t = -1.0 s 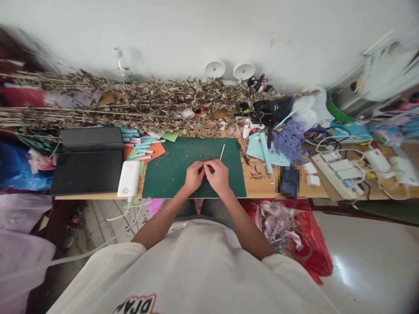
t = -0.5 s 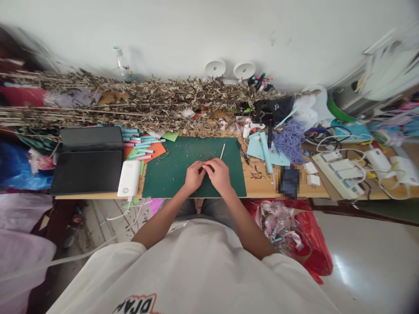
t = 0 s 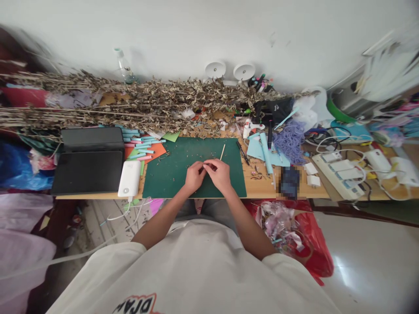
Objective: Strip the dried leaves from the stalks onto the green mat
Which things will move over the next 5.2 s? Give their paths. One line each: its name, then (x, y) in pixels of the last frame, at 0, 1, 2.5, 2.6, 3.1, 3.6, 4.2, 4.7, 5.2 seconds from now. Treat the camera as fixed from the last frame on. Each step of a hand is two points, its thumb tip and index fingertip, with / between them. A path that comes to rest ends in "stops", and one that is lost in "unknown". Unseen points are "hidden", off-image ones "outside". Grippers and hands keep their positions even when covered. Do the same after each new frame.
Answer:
thin wooden stick: (222, 154) (222, 154) (224, 153) (220, 154) (228, 158) (223, 157) (216, 157) (212, 156) (210, 155)
right hand: (205, 165)/(203, 164) (208, 167)/(206, 168) (221, 161)/(221, 158) (224, 162)/(223, 158) (227, 159)/(225, 160) (219, 159)/(217, 159) (213, 160)/(210, 160) (209, 160)/(206, 160) (209, 159)/(205, 160)

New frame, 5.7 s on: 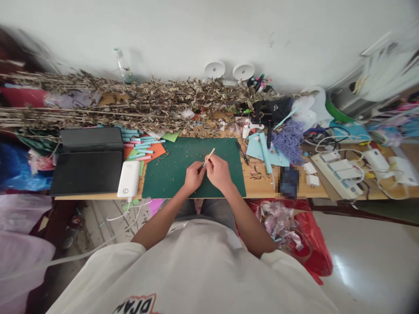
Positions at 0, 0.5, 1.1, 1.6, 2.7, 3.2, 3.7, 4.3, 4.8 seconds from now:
thin wooden stick: (209, 155) (209, 156) (210, 155) (210, 155) (210, 155) (211, 156) (218, 159) (225, 162) (222, 154)

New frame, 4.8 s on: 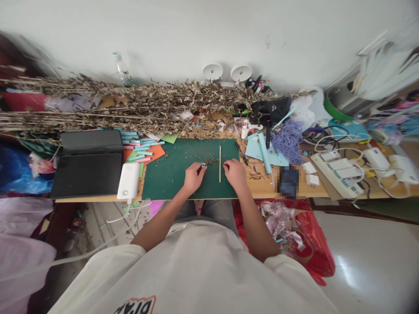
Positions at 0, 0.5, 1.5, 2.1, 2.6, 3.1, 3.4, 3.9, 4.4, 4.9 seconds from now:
right hand: (226, 166)/(224, 165) (219, 161)/(217, 160) (206, 166)/(204, 166) (205, 166)/(205, 167) (205, 167)/(203, 166) (205, 164)/(204, 164) (202, 165)/(204, 160) (204, 166)/(202, 164) (219, 162)/(215, 157) (216, 159)/(212, 160)

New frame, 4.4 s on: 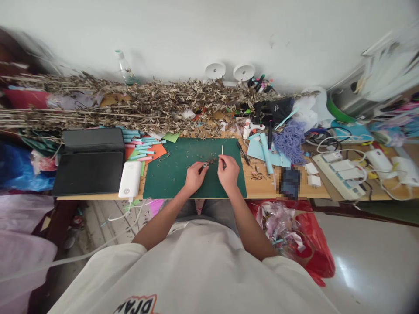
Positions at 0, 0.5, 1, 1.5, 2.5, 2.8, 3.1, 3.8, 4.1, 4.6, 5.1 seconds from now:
right hand: (220, 161)/(216, 157) (217, 159)/(213, 159) (206, 164)/(204, 165) (206, 166)/(203, 165) (207, 167)/(203, 166) (207, 167)/(205, 163) (208, 166)/(205, 165) (205, 166)/(202, 166) (210, 165)/(209, 162) (224, 162)/(224, 164) (219, 158)/(219, 157)

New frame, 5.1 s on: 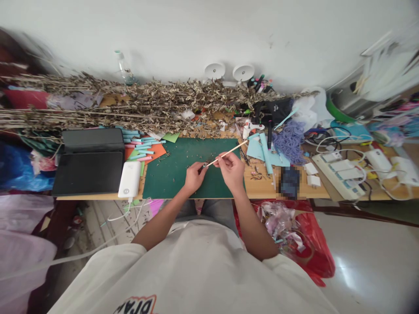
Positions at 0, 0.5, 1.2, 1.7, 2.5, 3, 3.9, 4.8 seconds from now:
thin wooden stick: (227, 154) (208, 156) (213, 156) (213, 155) (212, 156) (213, 156) (208, 155) (208, 154)
right hand: (219, 157)/(219, 157) (208, 162)/(204, 162) (212, 161)/(208, 161) (210, 161)/(206, 161) stops

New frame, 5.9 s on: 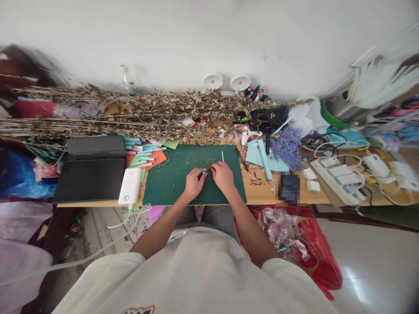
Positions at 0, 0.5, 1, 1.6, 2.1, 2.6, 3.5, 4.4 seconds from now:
thin wooden stick: (223, 158) (223, 158) (223, 158) (223, 158) (223, 158) (223, 161) (221, 161) (209, 164)
right hand: (213, 168)/(211, 170) (212, 167)/(212, 167) (206, 170)/(204, 170) (205, 171)/(203, 172) (203, 172)/(201, 167) (220, 166)/(221, 162) (220, 163)/(217, 163) (210, 167)/(205, 167)

